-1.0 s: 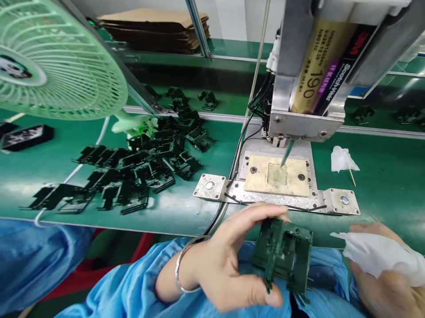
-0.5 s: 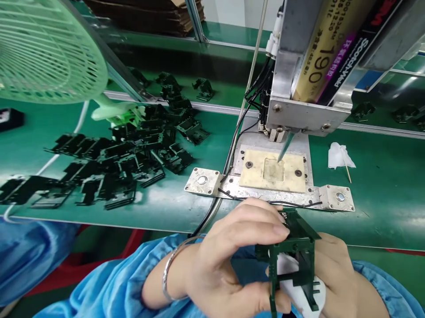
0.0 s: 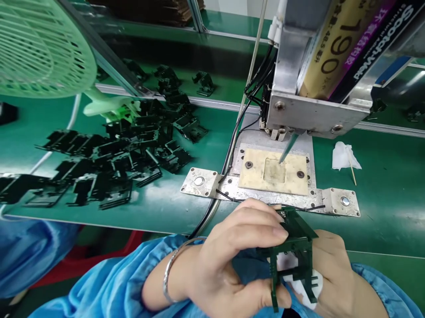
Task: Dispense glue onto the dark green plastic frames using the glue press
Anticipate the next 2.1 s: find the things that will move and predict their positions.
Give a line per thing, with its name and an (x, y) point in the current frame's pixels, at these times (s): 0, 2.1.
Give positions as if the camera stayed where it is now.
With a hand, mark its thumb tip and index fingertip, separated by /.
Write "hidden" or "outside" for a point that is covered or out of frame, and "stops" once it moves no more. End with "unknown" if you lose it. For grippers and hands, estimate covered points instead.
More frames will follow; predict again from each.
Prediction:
crumpled white wiping cloth: (300, 278) (361, 210)
left hand: (292, 309)/(283, 238) (251, 196)/(251, 176)
right hand: (303, 268)/(306, 290) (349, 202)/(347, 204)

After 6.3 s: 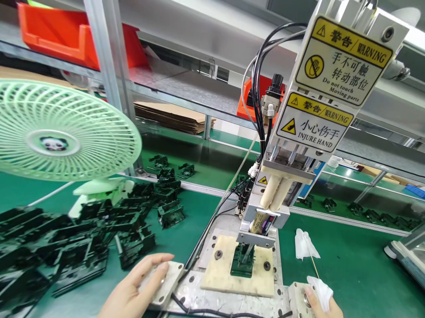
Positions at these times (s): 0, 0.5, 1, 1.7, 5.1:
crumpled white wiping cloth: hidden hidden (320, 293) (326, 300) (332, 306)

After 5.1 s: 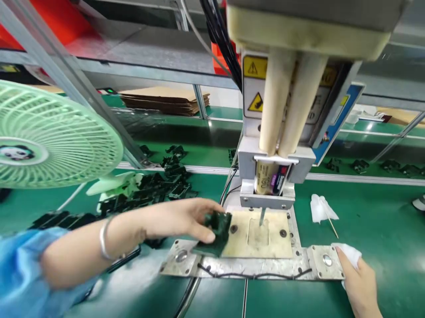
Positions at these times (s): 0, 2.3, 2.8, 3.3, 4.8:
dark green plastic frame: (214, 233) hidden hidden (261, 232) (261, 232)
crumpled white wiping cloth: (349, 258) (332, 236) (334, 236) (342, 256) hidden
right hand: (335, 250)/(335, 252) (310, 239)/(318, 231) (314, 239)/(320, 230) (326, 249)/(325, 241) unknown

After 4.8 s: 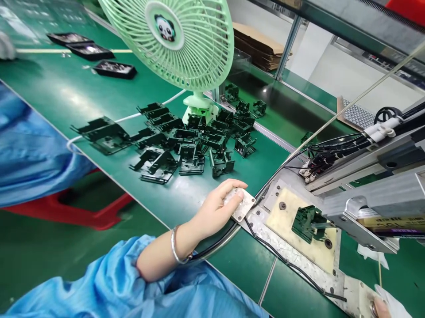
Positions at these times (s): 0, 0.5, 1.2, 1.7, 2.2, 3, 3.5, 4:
dark green plastic frame: (307, 223) (307, 223) (307, 223) (311, 226) (307, 237) outside outside outside
crumpled white wiping cloth: hidden hidden (385, 309) (382, 307) (382, 307) (418, 294) outside hidden
white wiping cloth: (373, 254) (373, 254) (373, 254) (373, 254) (373, 254) (417, 254) outside outside
left hand: (242, 191)/(244, 189) (241, 195)/(242, 192) (305, 240)/(303, 199) (318, 256)/(307, 208) (331, 256)/(308, 224) outside outside outside

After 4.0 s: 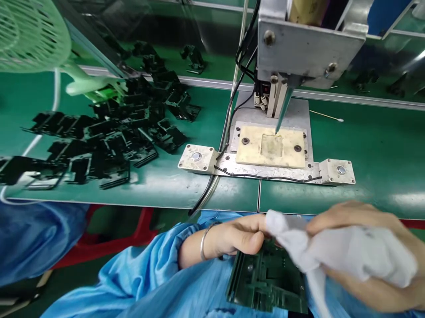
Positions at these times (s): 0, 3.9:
dark green plastic frame: (267, 278) (244, 159)
crumpled white wiping cloth: (365, 254) (272, 213)
white wiping cloth: (292, 237) (400, 81)
left hand: (266, 240)/(302, 258) (254, 169)/(203, 153)
right hand: (300, 264)/(297, 243) (258, 201)/(259, 207)

